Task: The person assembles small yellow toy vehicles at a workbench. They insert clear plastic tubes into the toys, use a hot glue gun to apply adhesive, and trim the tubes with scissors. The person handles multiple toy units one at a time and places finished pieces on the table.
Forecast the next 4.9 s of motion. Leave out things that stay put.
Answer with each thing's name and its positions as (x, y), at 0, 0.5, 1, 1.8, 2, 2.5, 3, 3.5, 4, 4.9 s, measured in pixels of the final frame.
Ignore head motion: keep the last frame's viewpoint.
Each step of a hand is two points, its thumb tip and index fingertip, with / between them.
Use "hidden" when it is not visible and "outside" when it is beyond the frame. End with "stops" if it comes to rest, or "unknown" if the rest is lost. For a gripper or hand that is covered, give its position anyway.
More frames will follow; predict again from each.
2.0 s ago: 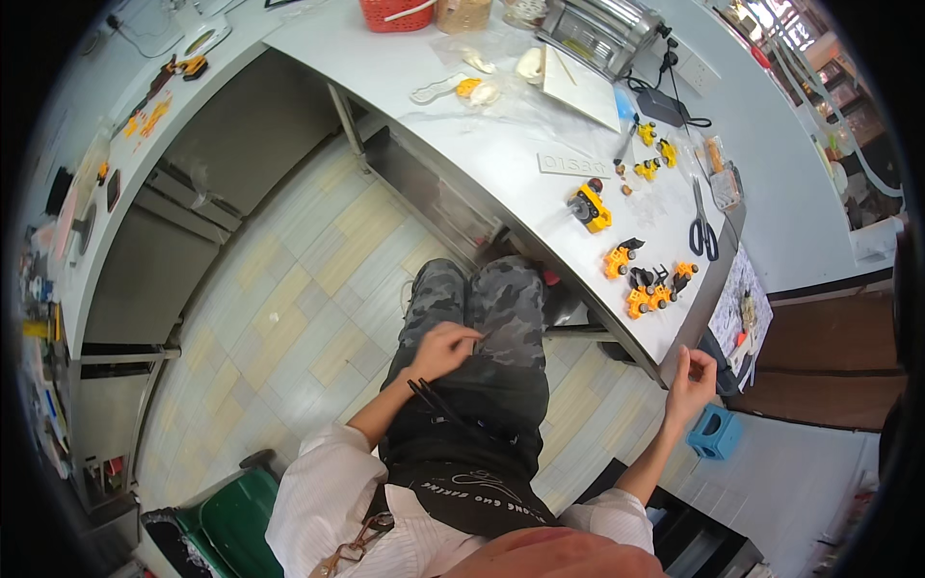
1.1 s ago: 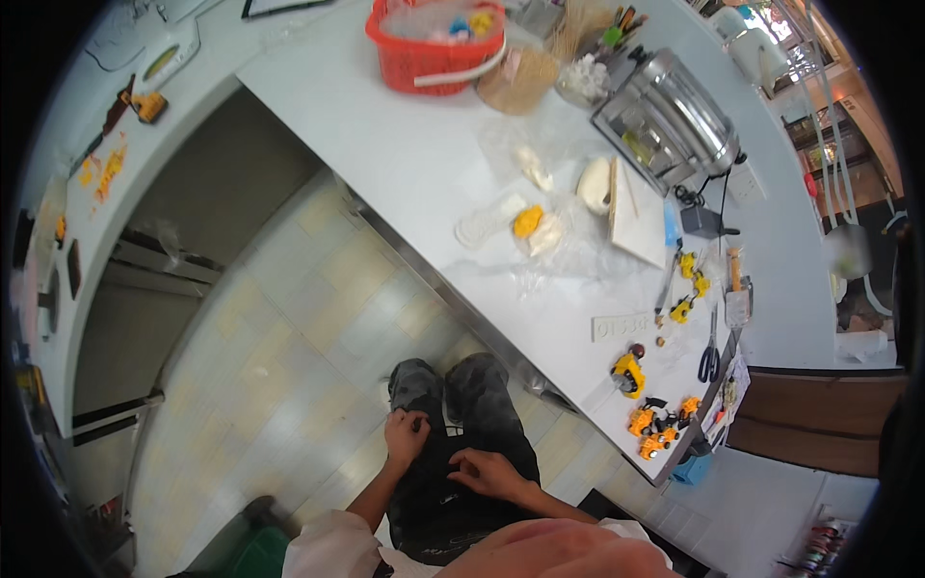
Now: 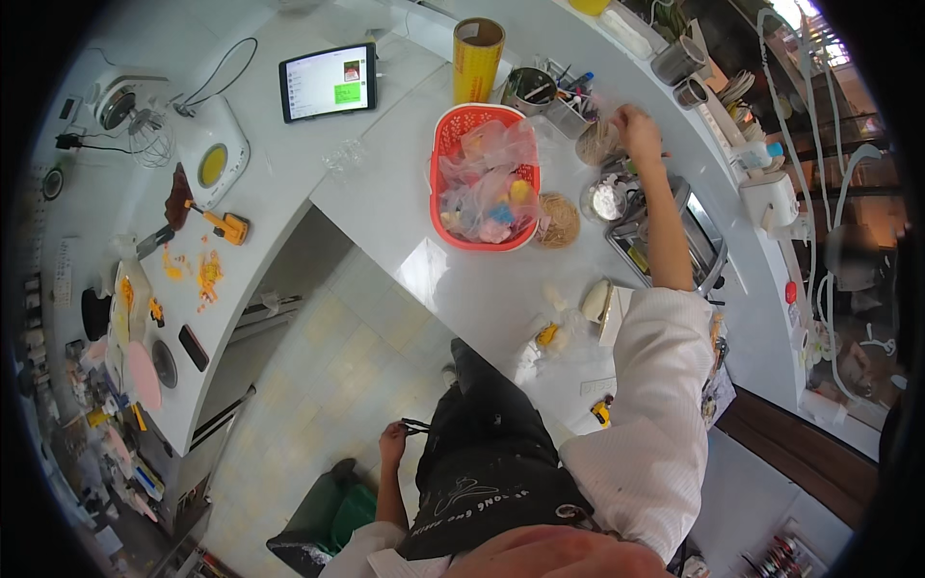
bundle of wrapped clear plastic tubes: hidden hidden (476, 430) (438, 465) (442, 463) (420, 464) (416, 467) (394, 461) (433, 461) (450, 472)
clear plastic tube: hidden hidden hidden hidden hidden (442, 493) (452, 497) (511, 464) (484, 479) (463, 479)
clear plastic tube: hidden hidden hidden hidden hidden hidden (444, 485) (509, 452) (481, 473) (459, 477)
left hand: (403, 430)/(403, 424) (386, 413)/(388, 405) (463, 446)/(471, 420) (444, 468)/(452, 465) (447, 467)/(455, 465) (425, 466)/(434, 461) (415, 463)/(420, 463) (373, 452)/(385, 450) (442, 455)/(444, 445) (441, 446)/(450, 455)
right hand: (617, 120)/(620, 113) (673, 121)/(682, 114) (502, 423)/(502, 405) (459, 467)/(466, 459) (464, 468)/(472, 460) (460, 469)/(461, 452) (466, 471)/(464, 468) (553, 452)/(548, 453) (519, 460)/(519, 456) (468, 463)/(471, 460)

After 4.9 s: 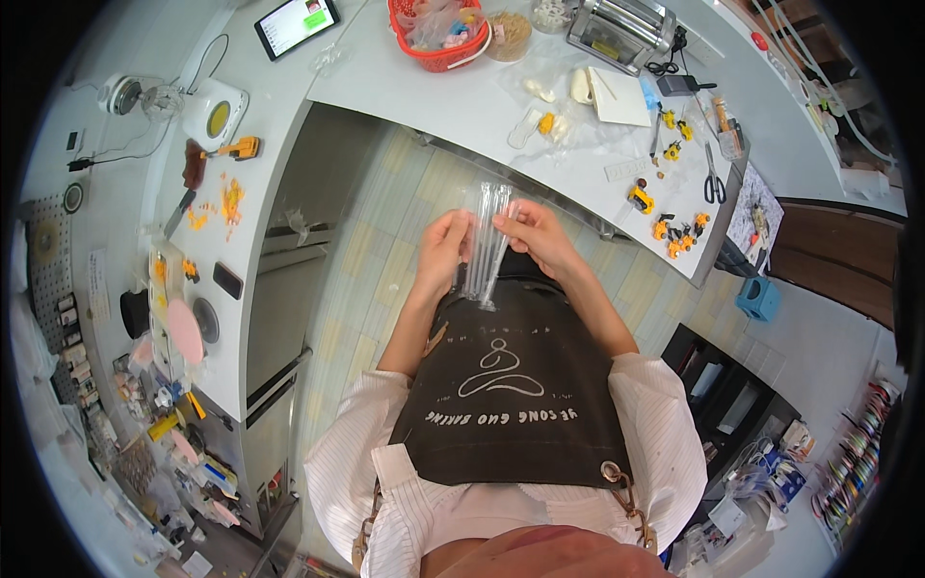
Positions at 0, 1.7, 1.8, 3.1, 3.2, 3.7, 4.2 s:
bundle of wrapped clear plastic tubes: (481, 246) (450, 87) (449, 87) hidden hidden hidden hidden
clear plastic tube: (499, 250) (477, 126) (476, 129) (441, 172) (451, 169) (525, 262) (567, 315)
clear plastic tube: (493, 247) (475, 127) (473, 129) (438, 173) (449, 170) (523, 261) (564, 315)
left hand: (462, 212)/(476, 227) (480, 135)/(497, 142) (481, 136)/(498, 145) (437, 164)/(465, 167) (447, 166)/(474, 173) (518, 272)/(519, 279) (548, 309)/(555, 304)
right hand: (496, 220)/(500, 222) (460, 85)/(453, 71) (458, 86)/(451, 72) outside (513, 21)/(506, 12) (546, 263)/(547, 260) (589, 315)/(584, 322)

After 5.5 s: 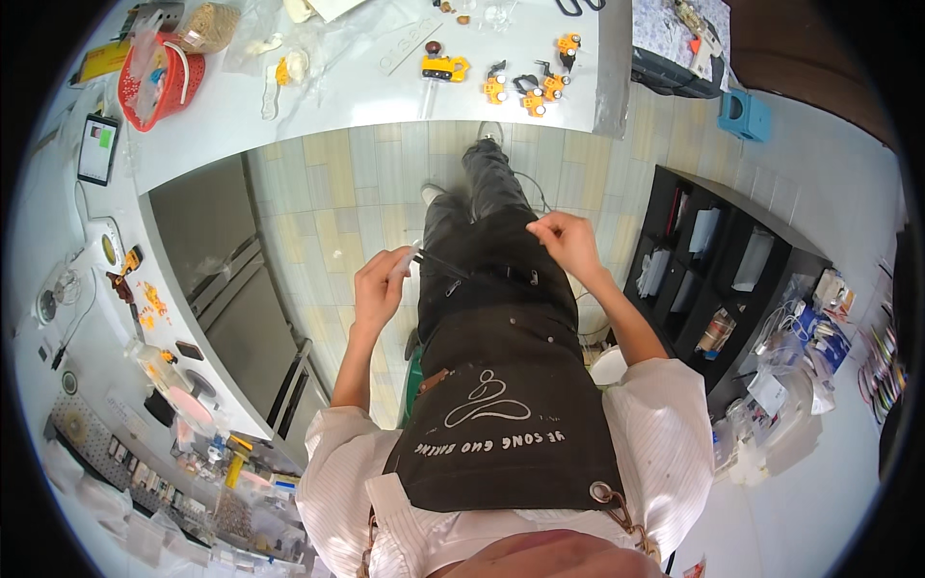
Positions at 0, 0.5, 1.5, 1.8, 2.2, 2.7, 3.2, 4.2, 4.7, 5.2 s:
clear plastic tube: (403, 263) (442, 199) (458, 218) (477, 212) (508, 204) (518, 196) (521, 193) (526, 179) (520, 186) (520, 198)
clear plastic tube: (402, 264) (441, 200) (470, 210) (478, 206) (490, 199) (506, 190) (501, 199) (503, 201) (510, 208) (488, 229)
left hand: (405, 259)/(412, 248) (455, 193)/(461, 191) (473, 217)/(478, 205) (480, 199)/(490, 187) (505, 211)/(518, 204) (519, 200)/(527, 197) (509, 210)/(514, 210) (512, 208)/(511, 207) (521, 212)/(521, 213) (509, 224)/(512, 231)
right hand: (535, 224)/(543, 227) (618, 115)/(616, 112) outside (560, 110)/(557, 100) (518, 199)/(512, 190) (525, 193)/(521, 187) (537, 177)/(534, 173) (550, 148)/(548, 145) (536, 168)/(527, 160) (528, 169)/(525, 167)

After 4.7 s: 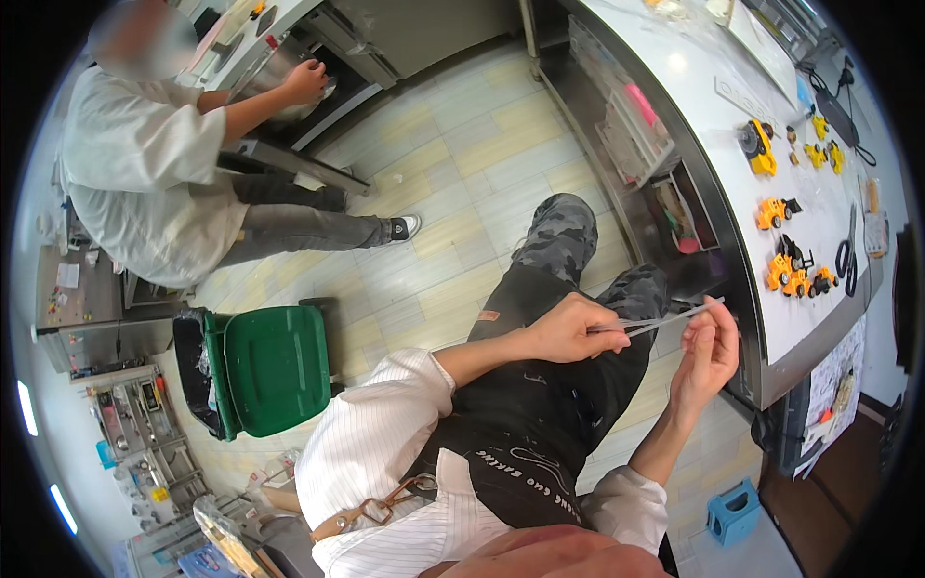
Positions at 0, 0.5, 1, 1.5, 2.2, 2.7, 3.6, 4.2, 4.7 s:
clear plastic tube: (665, 319) (648, 328) (650, 311) (649, 313) (643, 317) (639, 323) (705, 353) (593, 366) (615, 406)
clear plastic tube: (619, 325) (577, 308) (586, 306) (566, 284) (558, 311) (546, 302) (477, 244) (805, 177) (839, 176)
left hand: (623, 342)/(616, 345) (600, 335)/(586, 346) (605, 306)/(589, 313) (596, 298)/(587, 308) (591, 320)/(585, 328) (583, 320)/(572, 328) (504, 249)/(512, 263) (814, 216)/(804, 209) (836, 208)/(819, 184)
right hand: (707, 324)/(708, 307) (698, 315)/(695, 310) (701, 316)/(696, 307) (702, 324)/(694, 315) (698, 317)/(684, 310) (703, 324)/(691, 316) (748, 385)/(743, 376) (647, 349)/(641, 346) (651, 377)/(645, 373)

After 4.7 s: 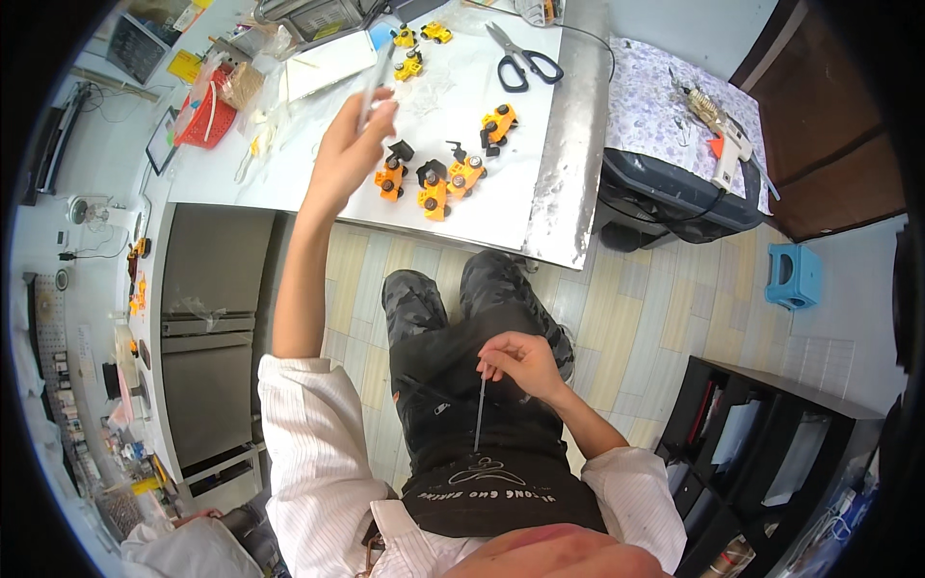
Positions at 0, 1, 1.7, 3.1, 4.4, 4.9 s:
clear plastic tube: (481, 402) hidden hidden hidden (465, 309) (471, 308)
clear plastic tube: (374, 84) (409, 309) (432, 335) (416, 317) (431, 312) (426, 307)
left hand: (388, 109)/(390, 104) (393, 323)/(410, 328) (419, 342)/(421, 335) (403, 323)/(422, 334) (408, 333)/(426, 340) (389, 331)/(407, 339)
right hand: (484, 357)/(481, 359) (427, 297)/(424, 288) (447, 331)/(449, 332) (444, 317)/(442, 305) (451, 283)/(450, 275) (465, 274)/(463, 269)

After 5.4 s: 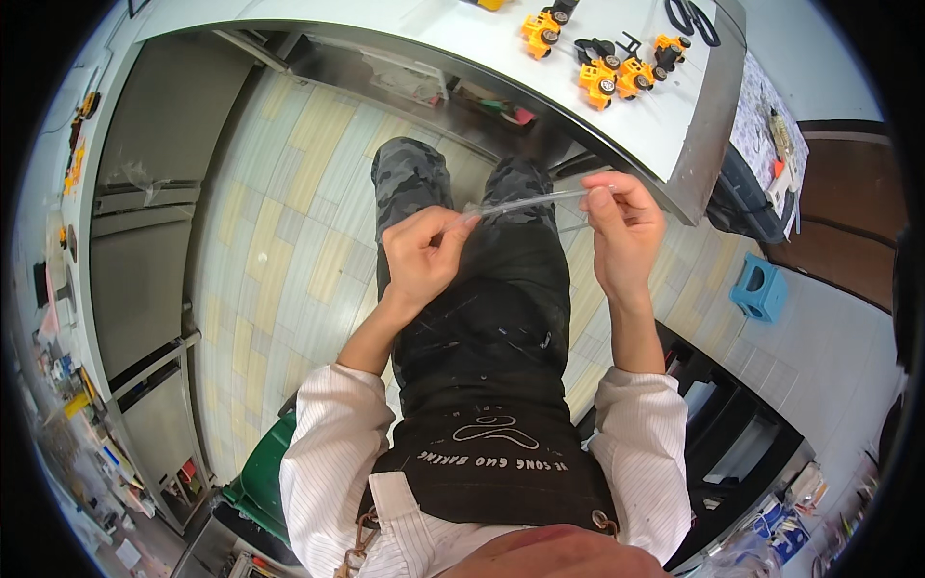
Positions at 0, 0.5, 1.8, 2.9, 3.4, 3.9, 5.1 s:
clear plastic tube: (581, 225) (538, 269) (678, 228) (556, 316) (633, 187) (590, 281) hidden
clear plastic tube: (526, 202) (508, 258) (679, 222) (557, 310) (603, 210) (564, 244) (517, 214)
left hand: (467, 216)/(462, 228) (468, 289)/(465, 305) (395, 254)/(405, 261) outside/(624, 16) (588, 223)/(590, 244) (547, 248)/(552, 238) (501, 222)/(519, 208)
right hand: (598, 192)/(589, 179) (569, 205)/(547, 208) (734, 212)/(714, 208) (542, 314)/(530, 329) (636, 231)/(636, 214) (583, 238)/(586, 242) (720, 112)/(728, 107)

